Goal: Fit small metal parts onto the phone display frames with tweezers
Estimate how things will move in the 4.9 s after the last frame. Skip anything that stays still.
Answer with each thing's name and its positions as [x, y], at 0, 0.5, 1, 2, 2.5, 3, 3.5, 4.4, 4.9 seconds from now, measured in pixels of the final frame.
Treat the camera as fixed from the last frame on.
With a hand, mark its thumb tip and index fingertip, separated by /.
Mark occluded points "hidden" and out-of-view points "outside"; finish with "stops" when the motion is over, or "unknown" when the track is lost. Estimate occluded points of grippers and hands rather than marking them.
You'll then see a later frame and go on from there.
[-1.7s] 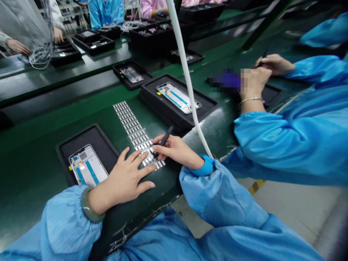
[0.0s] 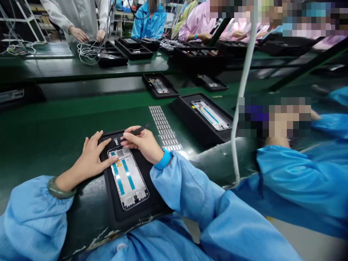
black tweezers: [136, 131] [129, 139] [128, 138] [127, 141] [133, 134] [128, 137] [127, 140] [123, 144] [127, 142]
small metal part: [116, 141] [114, 149] [116, 151] [115, 152] [117, 151] hidden hidden hidden hidden
left hand: [115, 157]/[112, 139] [112, 151]/[111, 156] [112, 169]/[112, 160] [112, 169]/[116, 157] [113, 169]/[119, 156] [113, 169]/[119, 155] [114, 169]/[119, 154] [114, 169]/[118, 155] [117, 172]/[118, 155]
right hand: [124, 134]/[126, 132] [115, 145]/[117, 142] [117, 141]/[123, 140] [117, 146]/[120, 144] [120, 138]/[124, 137] [117, 142]/[120, 139] [118, 145]/[118, 142] [117, 148]/[113, 144] [118, 145]/[118, 142]

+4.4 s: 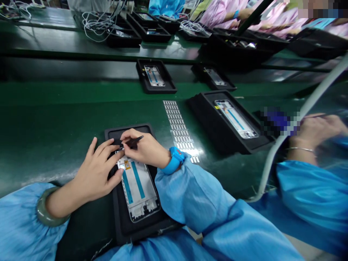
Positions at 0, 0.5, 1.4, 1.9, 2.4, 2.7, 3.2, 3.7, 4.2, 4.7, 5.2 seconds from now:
black tweezers: [132, 142] [137, 140] [135, 140] [134, 135] [137, 136] [138, 137] [140, 143] [140, 145] [142, 142] [137, 144] [136, 146]
right hand: [126, 146]/[121, 141] [127, 143]/[127, 140] [125, 144]/[124, 140] [126, 140]/[125, 135] [127, 141]/[126, 136] [127, 141]/[127, 137] [127, 147]/[128, 143] [126, 149]/[127, 145] [127, 146]/[128, 144] [127, 147]/[126, 144] [126, 149]/[126, 146]

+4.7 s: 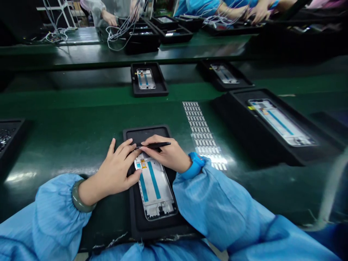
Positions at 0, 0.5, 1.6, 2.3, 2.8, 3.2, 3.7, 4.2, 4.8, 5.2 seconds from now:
black tweezers: [154, 146] [153, 147] [155, 140] [151, 139] [157, 138] [154, 141] [154, 143] [151, 148] [154, 142] [160, 135]
left hand: [139, 170]/[142, 150] [140, 169]/[142, 150] [139, 170]/[142, 151] [140, 170]/[143, 152] [137, 152]/[138, 148] [136, 150]/[137, 148] stops
right hand: [143, 148]/[143, 145] [142, 149]/[143, 147] [144, 143]/[144, 142] [143, 144]/[142, 143] [145, 142]/[147, 140] [143, 146]/[143, 144] [142, 146]/[142, 144] [141, 150]/[141, 148] [142, 146]/[142, 145] [146, 139]/[148, 138]

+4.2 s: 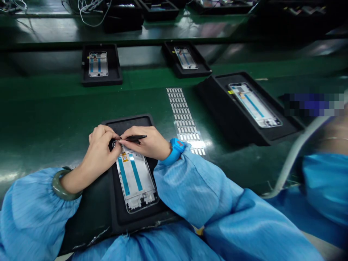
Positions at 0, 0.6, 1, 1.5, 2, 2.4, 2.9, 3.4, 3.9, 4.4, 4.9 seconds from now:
black tweezers: [133, 138] [135, 133] [141, 124] [135, 126] [134, 127] [135, 127] [130, 129] [137, 124] [155, 110] [149, 112] [145, 72]
black tray with phone display frame: [134, 174] [134, 174] [134, 174] [134, 174] [134, 174] [134, 174] [134, 174] [134, 174] [134, 174] [139, 165] [109, 81]
black tray with phone display frame: [101, 65] [101, 65] [101, 65] [101, 65] [101, 65] [101, 65] [101, 65] [101, 65] [101, 65] [101, 65] [31, 59]
left hand: [118, 141]/[118, 140] [118, 140]/[118, 141] [118, 141]/[119, 140] [121, 145]/[120, 140] [121, 146]/[119, 139] [121, 145]/[120, 140] [122, 145]/[121, 140] [122, 146]/[120, 139] [122, 141]/[119, 139] [94, 99]/[91, 86] [53, 82]/[52, 80]
right hand: [122, 142]/[122, 139] [122, 138]/[123, 136] [126, 130]/[129, 128] [125, 132]/[125, 130] [124, 133]/[124, 132] [125, 133]/[125, 131] [123, 135]/[122, 133] [125, 131]/[126, 129] [146, 110]/[140, 112] [143, 115]/[146, 113] [144, 76]/[152, 78]

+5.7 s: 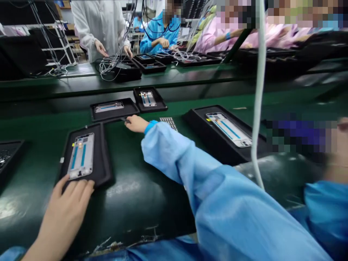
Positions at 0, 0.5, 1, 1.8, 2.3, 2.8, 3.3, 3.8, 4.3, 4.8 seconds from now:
black tweezers: [125, 120] [126, 107] [210, 154] [218, 166] [178, 149] [157, 149] [151, 148] [143, 152] stops
black tray with phone display frame: [113, 109] [102, 102] stops
black tray with phone display frame: [84, 156] [106, 175] [140, 193] [143, 195] [143, 195] [143, 195] [141, 195] stops
small metal part: hidden hidden hidden [193, 172] [148, 157] [139, 161] [134, 158] [130, 163] stops
left hand: [84, 195]/[94, 184] [112, 218]/[124, 209] [160, 247]/[158, 237] [191, 208]/[193, 188] [154, 161]/[149, 167] [140, 165]/[136, 170] [127, 178]/[129, 163] [125, 180]/[126, 171] [124, 179]/[127, 170] [124, 179]/[129, 167]
right hand: [126, 125]/[126, 126] [118, 105]/[119, 114] [194, 154]/[199, 154] [205, 161]/[206, 164] [161, 147]/[166, 148] [143, 152]/[146, 150] [141, 149]/[145, 148] [130, 155]/[138, 154] stops

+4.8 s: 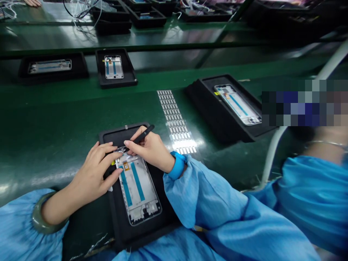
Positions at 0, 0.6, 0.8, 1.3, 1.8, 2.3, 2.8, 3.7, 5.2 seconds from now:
black tweezers: [140, 137] [148, 127] [141, 127] [137, 135] [135, 137] [132, 139] [134, 137] [135, 136] [129, 137]
right hand: [124, 143]/[133, 141] [128, 133]/[135, 131] [124, 130]/[132, 128] [125, 140]/[129, 137] [126, 141]/[127, 138] [123, 143]/[121, 141] [124, 142]/[126, 141] [124, 141]/[127, 140] [121, 142]/[121, 140]

